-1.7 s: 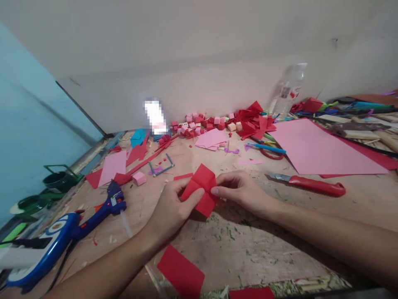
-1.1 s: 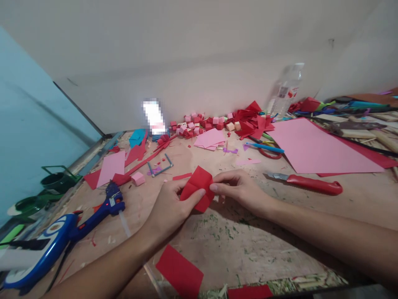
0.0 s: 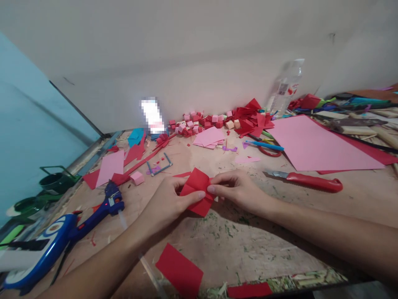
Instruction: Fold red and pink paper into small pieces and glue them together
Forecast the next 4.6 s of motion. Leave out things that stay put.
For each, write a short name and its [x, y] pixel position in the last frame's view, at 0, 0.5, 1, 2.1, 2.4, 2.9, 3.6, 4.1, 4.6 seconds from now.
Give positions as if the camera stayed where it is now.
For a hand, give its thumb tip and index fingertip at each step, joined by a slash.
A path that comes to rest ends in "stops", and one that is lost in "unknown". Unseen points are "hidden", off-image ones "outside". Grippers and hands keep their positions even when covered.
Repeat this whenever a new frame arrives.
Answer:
red folded paper envelope: [198, 191] [199, 193] [201, 195] [195, 182] [195, 183] [203, 192] [201, 194] [198, 193] [201, 187]
left hand: [209, 193]/[206, 200] [208, 194]/[205, 204] [210, 196]/[208, 204] [205, 182]/[202, 192] [207, 182]/[204, 192] [212, 193]/[210, 203] [212, 194]/[208, 202] [209, 192]/[204, 203] [198, 175]/[197, 179]
right hand: [205, 190]/[207, 197] [205, 190]/[206, 196] [206, 186]/[210, 197] [206, 189]/[208, 197] [206, 188]/[209, 199] [207, 186]/[215, 200] [208, 181]/[212, 191] [205, 186]/[208, 192] [208, 180]/[209, 186]

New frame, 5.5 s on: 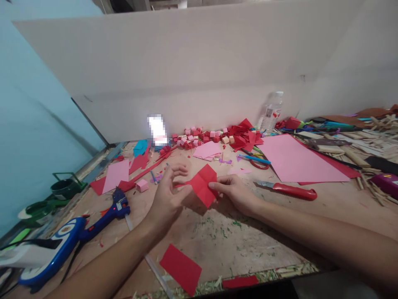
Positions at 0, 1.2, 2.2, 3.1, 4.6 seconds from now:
red folded paper envelope: [204, 185] [203, 184] [194, 191] [204, 202] [206, 206]
left hand: [192, 185]/[188, 176] [203, 193]/[203, 198] [206, 197]/[196, 180] [204, 193]/[201, 190] [209, 199]/[210, 205]
right hand: [205, 187]/[211, 199] [204, 196]/[202, 199] [204, 201]/[201, 199] [204, 198]/[208, 204] [203, 208]/[208, 208]

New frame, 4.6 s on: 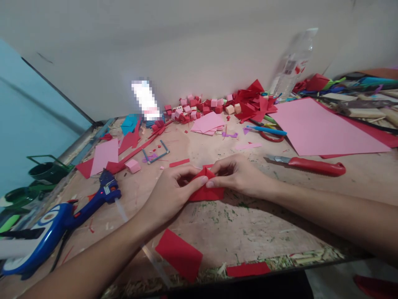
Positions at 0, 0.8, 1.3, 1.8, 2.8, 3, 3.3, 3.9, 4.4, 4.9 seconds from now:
red folded paper envelope: [206, 185] [206, 186] [206, 185] [206, 186] [206, 192] [206, 192] [206, 192] [207, 194] [208, 196] [207, 192]
left hand: [209, 178]/[211, 184] [209, 183]/[207, 195] [209, 178]/[206, 196] [212, 181]/[210, 193] [212, 186]/[208, 201] [213, 187]/[207, 201] [212, 186]/[204, 201] [214, 187]/[208, 200] [213, 188]/[201, 202] [212, 183]/[209, 196]
right hand: [202, 189]/[209, 187] [205, 176]/[206, 179] [205, 177]/[207, 179] [206, 175]/[207, 179] [205, 178]/[206, 184] [205, 178]/[207, 184] [205, 179]/[208, 184] [206, 177]/[208, 182] [206, 180]/[208, 183] [205, 177]/[208, 183]

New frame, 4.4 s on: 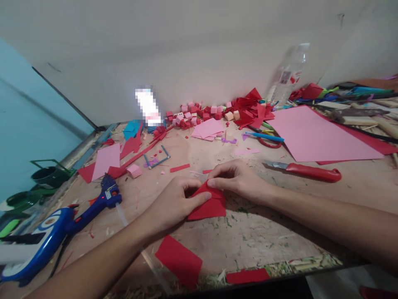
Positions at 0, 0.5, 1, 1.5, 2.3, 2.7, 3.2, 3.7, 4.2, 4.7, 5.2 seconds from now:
red folded paper envelope: [208, 201] [207, 197] [202, 188] [198, 185] [206, 195] [206, 190] [207, 185] [208, 172] [202, 175] [202, 179] [195, 180]
left hand: [213, 194]/[201, 208] [212, 189]/[209, 201] [207, 180]/[203, 197] [203, 176]/[199, 189] [212, 187]/[213, 199] [205, 177]/[206, 192] [202, 173]/[202, 176] [209, 192]/[211, 189] [206, 182]/[197, 179] [200, 169]/[196, 163] [201, 167]/[198, 167]
right hand: [206, 186]/[208, 189] [205, 182]/[208, 188] [205, 182]/[210, 187] [206, 178]/[210, 186] [206, 181]/[206, 185] [204, 181]/[207, 186] [204, 179]/[202, 182] [209, 166]/[205, 171] [206, 175]/[203, 182] [204, 184]/[202, 180] [209, 184]/[198, 175]

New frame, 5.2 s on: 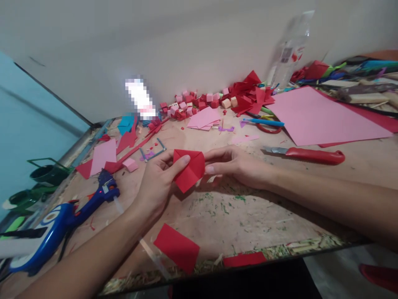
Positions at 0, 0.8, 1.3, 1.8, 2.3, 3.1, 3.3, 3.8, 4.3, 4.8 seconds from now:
red folded paper envelope: [188, 169] [194, 172] [196, 174] [198, 178] [200, 181] [193, 168] [192, 167] [203, 162] [204, 163] [206, 163]
left hand: [194, 156]/[192, 157] [200, 163]/[202, 169] [204, 169]/[205, 172] [207, 173]/[209, 176] [206, 175]/[208, 179] [200, 163]/[198, 166] [199, 162]/[196, 164] [203, 176]/[195, 153] [201, 177]/[206, 181] [205, 179]/[207, 180]
right hand: [202, 172]/[192, 165] [200, 174]/[203, 178] [198, 176]/[209, 181] [199, 169]/[211, 176] [201, 165]/[216, 177] [196, 174]/[206, 181] [196, 172]/[207, 178] [202, 163]/[206, 170] [199, 161]/[202, 168] [202, 159]/[199, 162]

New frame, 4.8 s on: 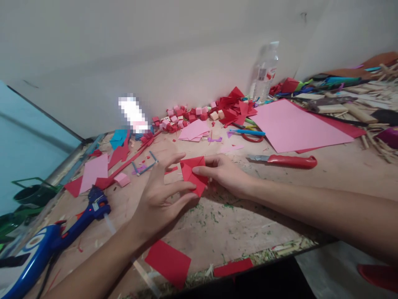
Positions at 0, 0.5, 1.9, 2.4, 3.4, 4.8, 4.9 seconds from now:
red folded paper envelope: [195, 174] [190, 174] [182, 183] [183, 181] [186, 181] [180, 180] [183, 183]
left hand: [193, 190]/[196, 191] [195, 181]/[177, 171] [187, 175]/[188, 179] [190, 180]/[193, 182] [192, 182]/[194, 187] [189, 176]/[191, 182] unknown
right hand: [190, 171]/[188, 174] [187, 177]/[188, 182] [188, 188]/[193, 187] [186, 185]/[192, 188] [184, 183]/[198, 186] [183, 187]/[194, 193] [184, 186]/[193, 189]

